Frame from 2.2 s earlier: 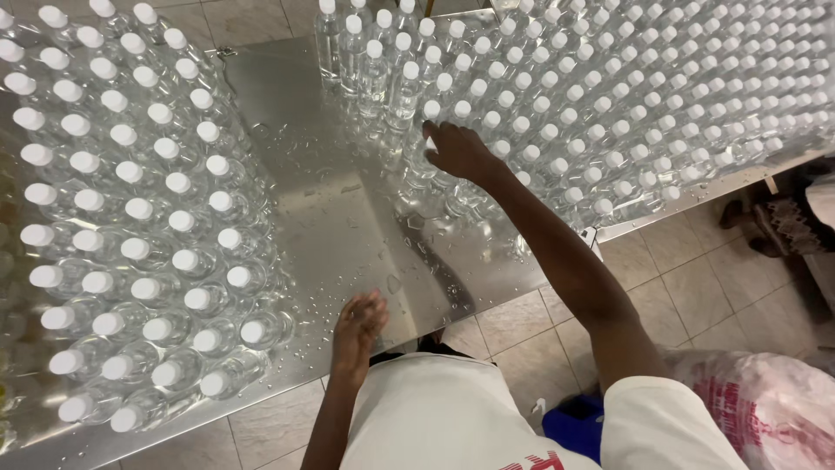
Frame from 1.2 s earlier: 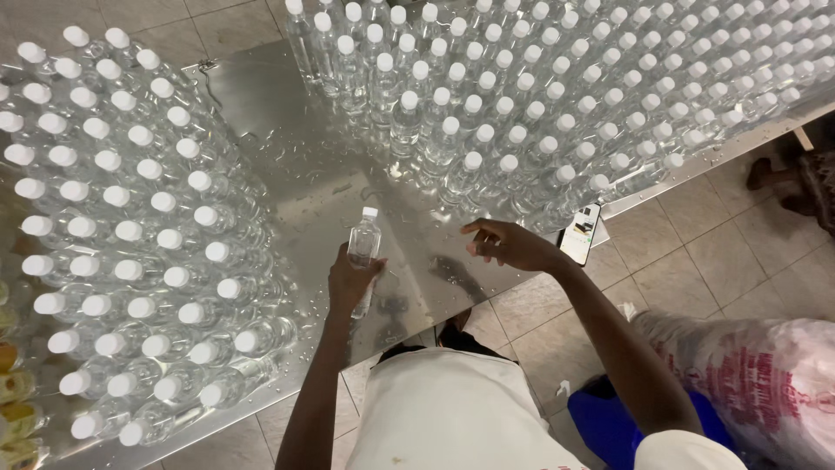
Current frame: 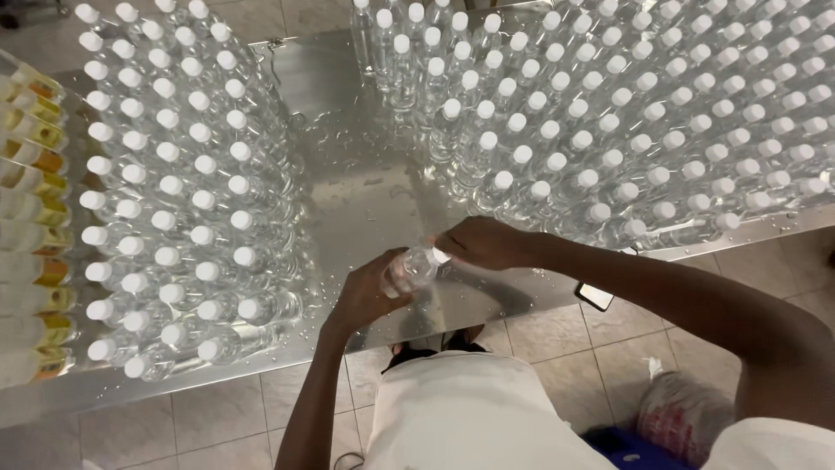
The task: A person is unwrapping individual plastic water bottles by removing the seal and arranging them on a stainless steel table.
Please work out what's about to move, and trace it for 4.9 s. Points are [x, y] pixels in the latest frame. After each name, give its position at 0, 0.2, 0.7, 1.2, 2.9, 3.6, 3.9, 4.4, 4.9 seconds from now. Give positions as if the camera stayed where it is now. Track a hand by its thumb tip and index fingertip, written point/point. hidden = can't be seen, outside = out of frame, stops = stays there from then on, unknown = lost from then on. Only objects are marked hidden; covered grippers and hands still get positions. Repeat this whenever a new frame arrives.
clear water bottle with white cap: [411, 270] [414, 280] [481, 268] [548, 254] [281, 331] [285, 320] stops
clear water bottle with white cap: [485, 197] [485, 197] [485, 197] [485, 197] [485, 197] [485, 197] [480, 206] [453, 220] [445, 245]
left hand: [415, 304]/[410, 253] [415, 314]/[420, 262] [470, 309]/[480, 261] [535, 298]/[522, 249] [309, 340]/[288, 351] [437, 271]/[412, 257] [498, 218]/[467, 184] [473, 220]/[444, 203] [461, 239]/[451, 238]
right hand: [437, 251]/[462, 260] [450, 275]/[440, 238] [512, 246]/[509, 247] [563, 215]/[584, 246] [278, 344]/[266, 336] [501, 319]/[494, 304] [520, 331]/[513, 321] [566, 342]/[557, 340] [544, 341]/[534, 339]

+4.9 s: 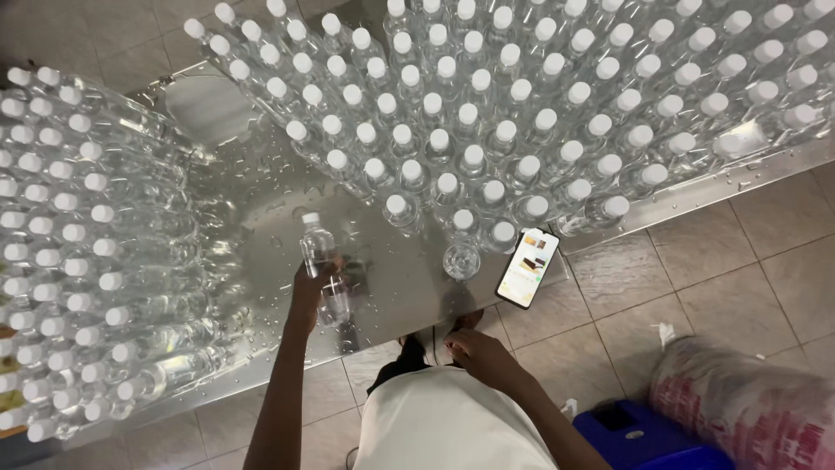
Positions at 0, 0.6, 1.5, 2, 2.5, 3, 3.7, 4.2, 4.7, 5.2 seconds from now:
clear water bottle with white cap: [324, 268] [312, 259] [274, 256] [304, 251] [303, 252] [317, 269] [351, 302] [356, 294] [362, 331] [331, 298]
left hand: [339, 258]/[336, 257] [324, 271]/[305, 260] [307, 261]/[263, 239] [322, 266]/[299, 256] [319, 267]/[296, 255] [346, 297]/[309, 256] [362, 330]/[357, 281] [364, 329]/[356, 278] [362, 377]/[379, 314] [325, 332]/[337, 279]
right hand: [450, 348]/[445, 345] [409, 350]/[409, 348] [414, 341]/[406, 333] [423, 348]/[418, 338] [421, 346]/[413, 335] [376, 303]/[359, 279] [365, 300]/[391, 277] [379, 296]/[378, 266] [381, 357]/[369, 304] [338, 265]/[351, 254]

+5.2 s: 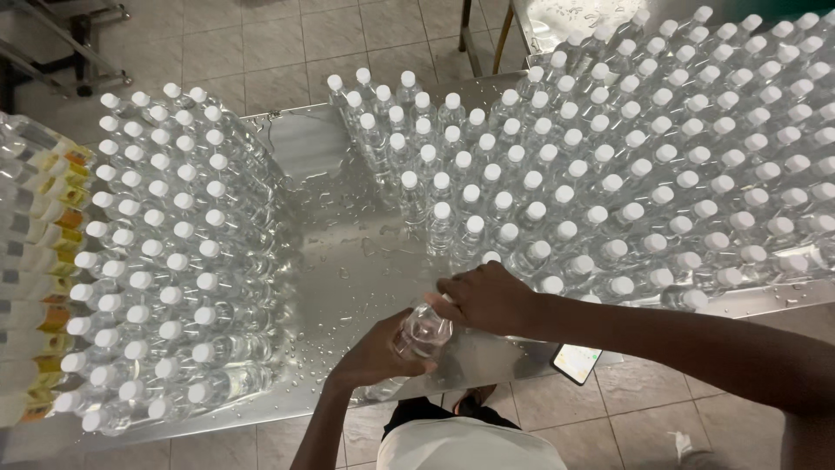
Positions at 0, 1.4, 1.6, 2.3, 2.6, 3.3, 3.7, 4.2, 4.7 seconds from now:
clear water bottle with white cap: [417, 339] [262, 121] [256, 122] [262, 130] stops
clear water bottle with white cap: [350, 117] [350, 117] [350, 117] [329, 161] [321, 221] [402, 310] [401, 307] [388, 295] [367, 299]
left hand: [435, 370]/[439, 322] [339, 299]/[318, 277] [342, 295]/[328, 274] [324, 279]/[307, 258] [348, 254]/[295, 209] [425, 323]/[401, 309] [426, 326]/[389, 308] [413, 320]/[386, 299] [406, 319]/[371, 291]
right hand: [442, 309]/[454, 301] [233, 95]/[244, 86] [220, 99]/[239, 91] [316, 133]/[317, 114] [320, 203]/[316, 187] [573, 356]/[562, 333] [520, 428]/[505, 414] [469, 414]/[459, 408] [451, 405]/[444, 392]

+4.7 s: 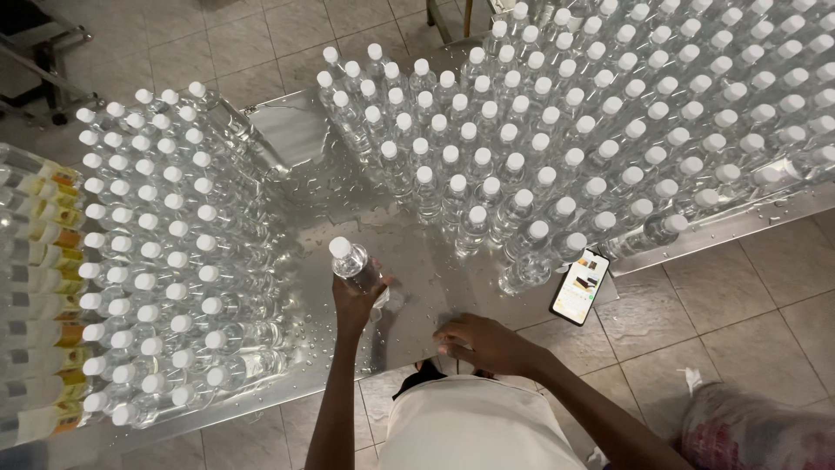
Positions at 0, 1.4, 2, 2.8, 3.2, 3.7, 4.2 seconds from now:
clear water bottle with white cap: [357, 270] [414, 298] [402, 309] [374, 315] [376, 281] [298, 198] [242, 109]
left hand: [397, 282]/[359, 260] [414, 319]/[412, 276] [401, 336]/[407, 294] [370, 342]/[388, 308] [365, 299]/[362, 262] [333, 249]/[274, 230] [352, 314]/[320, 294]
right hand: [444, 349]/[438, 340] [446, 314]/[433, 274] [428, 316]/[424, 287] [381, 281]/[400, 274] [397, 248]/[409, 255] [269, 176]/[283, 159] [214, 88]/[229, 77]

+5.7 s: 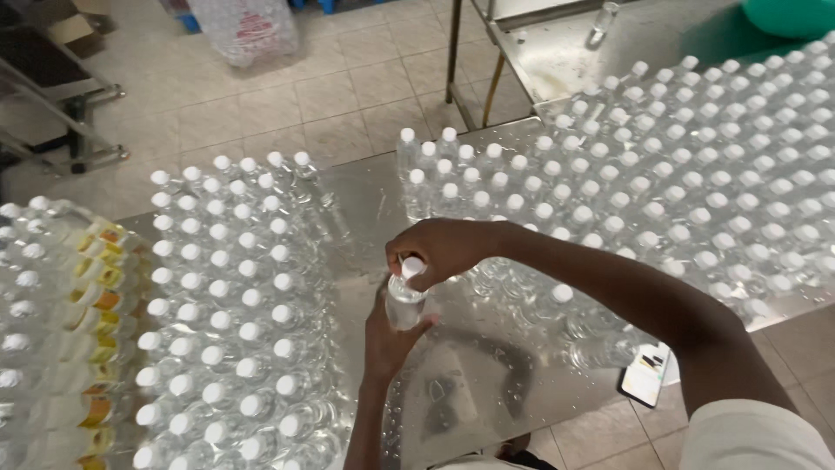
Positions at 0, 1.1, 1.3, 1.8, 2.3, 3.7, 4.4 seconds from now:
clear water bottle with white cap: [406, 300] [423, 366] [434, 373] [434, 348] [422, 339] [410, 334] [413, 352]
left hand: [437, 316]/[381, 276] [483, 374]/[458, 353] [495, 374]/[475, 361] [497, 356]/[489, 347] [487, 345]/[454, 323] [438, 357]/[417, 349] [463, 364]/[438, 343]
right hand: [411, 285]/[399, 270] outside outside outside outside outside [690, 404]/[684, 395]

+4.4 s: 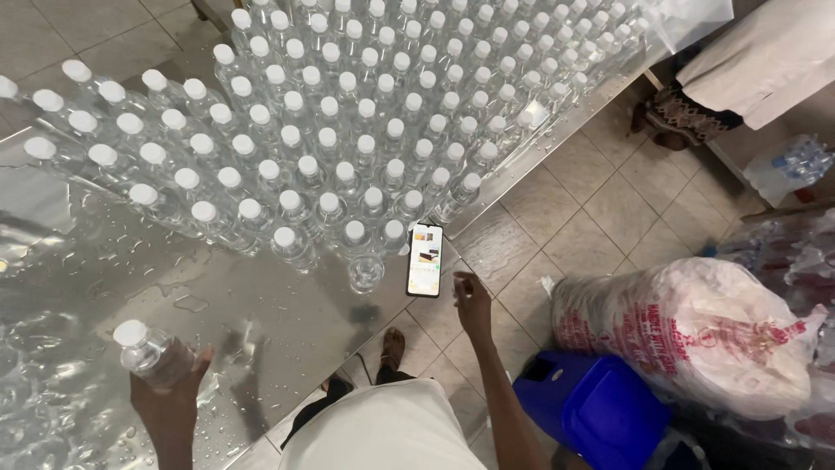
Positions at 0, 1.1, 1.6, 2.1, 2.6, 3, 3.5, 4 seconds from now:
clear water bottle with white cap: [162, 358] [193, 361] [194, 364] [179, 367] [162, 364] [140, 369] [87, 367] [157, 375]
left hand: [208, 352]/[168, 343] [241, 355]/[210, 345] [240, 356]/[206, 348] [228, 356]/[187, 348] [211, 351]/[169, 339] [190, 355]/[157, 348] [144, 350]/[104, 346] [189, 396]/[152, 370]
right hand: [455, 280]/[452, 274] [433, 269]/[431, 259] [441, 262]/[442, 247] [462, 256]/[465, 240] [506, 259]/[522, 243] [518, 261]/[537, 247] [332, 348]/[320, 337] [193, 371]/[169, 350]

